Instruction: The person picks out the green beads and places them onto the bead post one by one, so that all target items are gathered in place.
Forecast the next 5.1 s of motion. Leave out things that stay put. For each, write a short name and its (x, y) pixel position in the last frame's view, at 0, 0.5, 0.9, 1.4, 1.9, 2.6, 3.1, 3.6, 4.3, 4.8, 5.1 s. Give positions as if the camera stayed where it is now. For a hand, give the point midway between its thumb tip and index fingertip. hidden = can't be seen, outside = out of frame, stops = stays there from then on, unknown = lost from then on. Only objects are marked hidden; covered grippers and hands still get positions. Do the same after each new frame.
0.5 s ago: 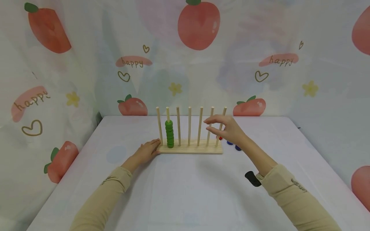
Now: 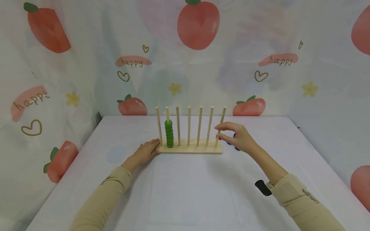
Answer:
right hand: (224, 133) (233, 135) (238, 134) (242, 136) (245, 138) (243, 138) (243, 141) (242, 141) (242, 138) (239, 141) (236, 143)

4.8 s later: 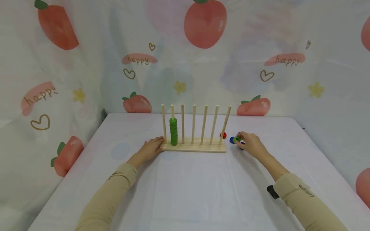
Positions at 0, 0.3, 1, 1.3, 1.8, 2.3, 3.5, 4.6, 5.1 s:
green wooden bead: (237, 140) (234, 141) (223, 145) (217, 145) (207, 140) (196, 134) (183, 124) (175, 103) (173, 103)
right hand: (243, 141) (240, 142) (228, 144) (223, 144) (212, 140) (203, 135) (190, 123) (181, 103) (180, 103)

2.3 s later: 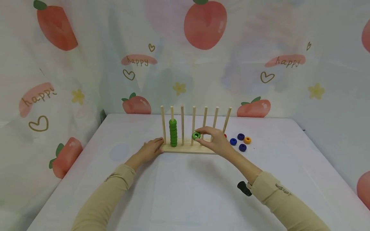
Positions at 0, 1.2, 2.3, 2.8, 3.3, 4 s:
green wooden bead: (196, 135) (182, 125) (174, 104) (173, 104) (173, 118) (173, 118)
right hand: (202, 136) (189, 125) (181, 105) (179, 104) (179, 105) (185, 107)

